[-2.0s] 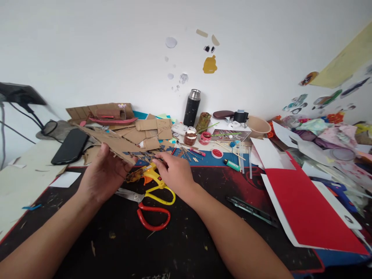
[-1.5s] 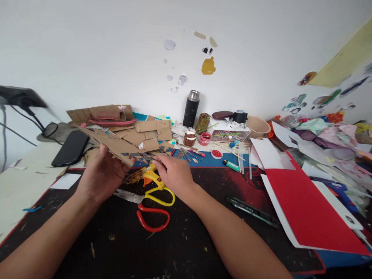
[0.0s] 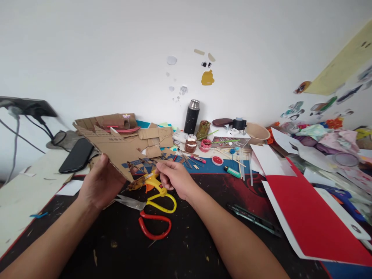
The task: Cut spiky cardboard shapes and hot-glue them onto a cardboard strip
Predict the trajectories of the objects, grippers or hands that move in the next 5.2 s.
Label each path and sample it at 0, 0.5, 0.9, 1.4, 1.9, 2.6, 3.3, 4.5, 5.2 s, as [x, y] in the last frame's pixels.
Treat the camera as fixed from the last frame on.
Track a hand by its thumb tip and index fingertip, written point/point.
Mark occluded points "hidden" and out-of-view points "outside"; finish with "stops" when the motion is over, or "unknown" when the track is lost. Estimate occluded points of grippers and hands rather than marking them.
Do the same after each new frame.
spiky cardboard cutout: [117, 149] [119, 150] [120, 151] [112, 147] [104, 129] [149, 152] [153, 144] [141, 183] [144, 172]
left hand: [108, 153]/[117, 136] [110, 155]/[123, 141] [110, 156]/[126, 144] [101, 150]/[111, 139] [134, 164]/[111, 134] [144, 175]/[138, 155] [142, 164]/[146, 171] [140, 161]/[138, 171] [149, 172]/[143, 176]
right hand: [152, 161]/[157, 173] [153, 157]/[158, 172] [151, 162]/[157, 174] [154, 160]/[159, 171] [160, 153]/[159, 165] [164, 149]/[168, 171] [170, 145]/[170, 172] [145, 169]/[148, 177] [148, 166]/[151, 174]

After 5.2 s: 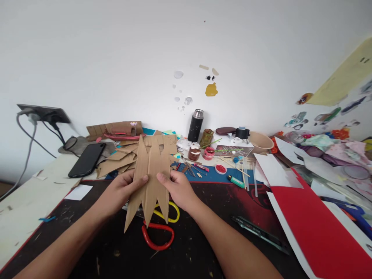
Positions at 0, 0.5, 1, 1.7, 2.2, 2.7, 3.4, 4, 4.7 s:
spiky cardboard cutout: [149, 180] [149, 179] [146, 178] [147, 179] [136, 170] [126, 163] [119, 158] [123, 159] [124, 160]
left hand: [154, 180]/[148, 183] [156, 181]/[148, 182] [156, 180]/[152, 178] [160, 184]/[154, 178] [147, 167]/[141, 165] [136, 160]/[128, 156] [104, 170]/[136, 152] [114, 161]/[129, 145] [108, 149]/[127, 146]
right hand: [154, 174]/[155, 182] [152, 175]/[160, 186] [150, 177]/[159, 187] [150, 177]/[165, 189] [152, 175]/[157, 187] [160, 166]/[162, 181] [158, 169]/[159, 184] [157, 169]/[157, 184] [157, 167]/[158, 180]

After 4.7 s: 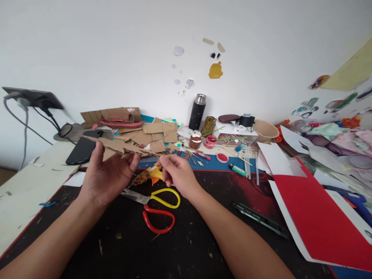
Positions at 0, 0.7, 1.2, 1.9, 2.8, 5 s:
spiky cardboard cutout: [121, 146] [123, 147] [114, 143] [102, 139] hidden [101, 140]
yellow hot glue gun: [154, 174] [154, 174] [154, 174] [154, 175] [166, 153] [169, 152]
left hand: [103, 135]/[124, 132] [104, 138]/[127, 133] [96, 138]/[118, 136] [78, 134]/[106, 129] unknown
right hand: [156, 154]/[157, 167] [154, 155]/[156, 169] [154, 157]/[158, 169] [152, 183]/[162, 180] [157, 161]/[163, 166] [165, 150]/[155, 167]

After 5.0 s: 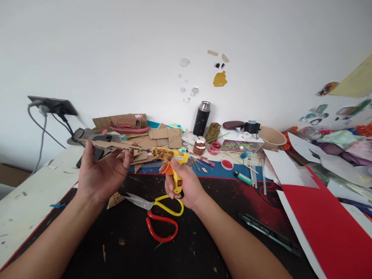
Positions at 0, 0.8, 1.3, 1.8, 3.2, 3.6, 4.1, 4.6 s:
left hand: [92, 141]/[118, 139] [85, 142]/[120, 139] [84, 141]/[118, 138] [84, 142]/[120, 138] [92, 143]/[125, 139] [93, 143]/[127, 141] stops
right hand: [171, 156]/[160, 173] [171, 154]/[169, 175] [171, 155]/[172, 178] [170, 155]/[173, 178] [169, 156]/[166, 176] stops

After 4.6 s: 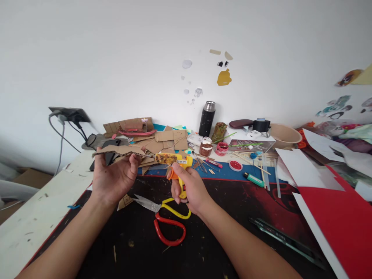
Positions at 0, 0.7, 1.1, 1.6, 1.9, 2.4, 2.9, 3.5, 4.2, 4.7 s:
spiky cardboard cutout: [120, 150] [121, 150] [121, 150] [121, 150] [120, 150] [120, 149] [120, 150] [119, 149] [119, 149] [106, 147]
left hand: [103, 148]/[134, 147] [104, 148]/[135, 148] [104, 149]/[136, 148] [103, 148]/[137, 148] [103, 148]/[136, 147] [104, 147]/[132, 147] [105, 146]/[131, 145] [106, 147]/[128, 145] [101, 147]/[130, 145] [83, 140]/[110, 140]

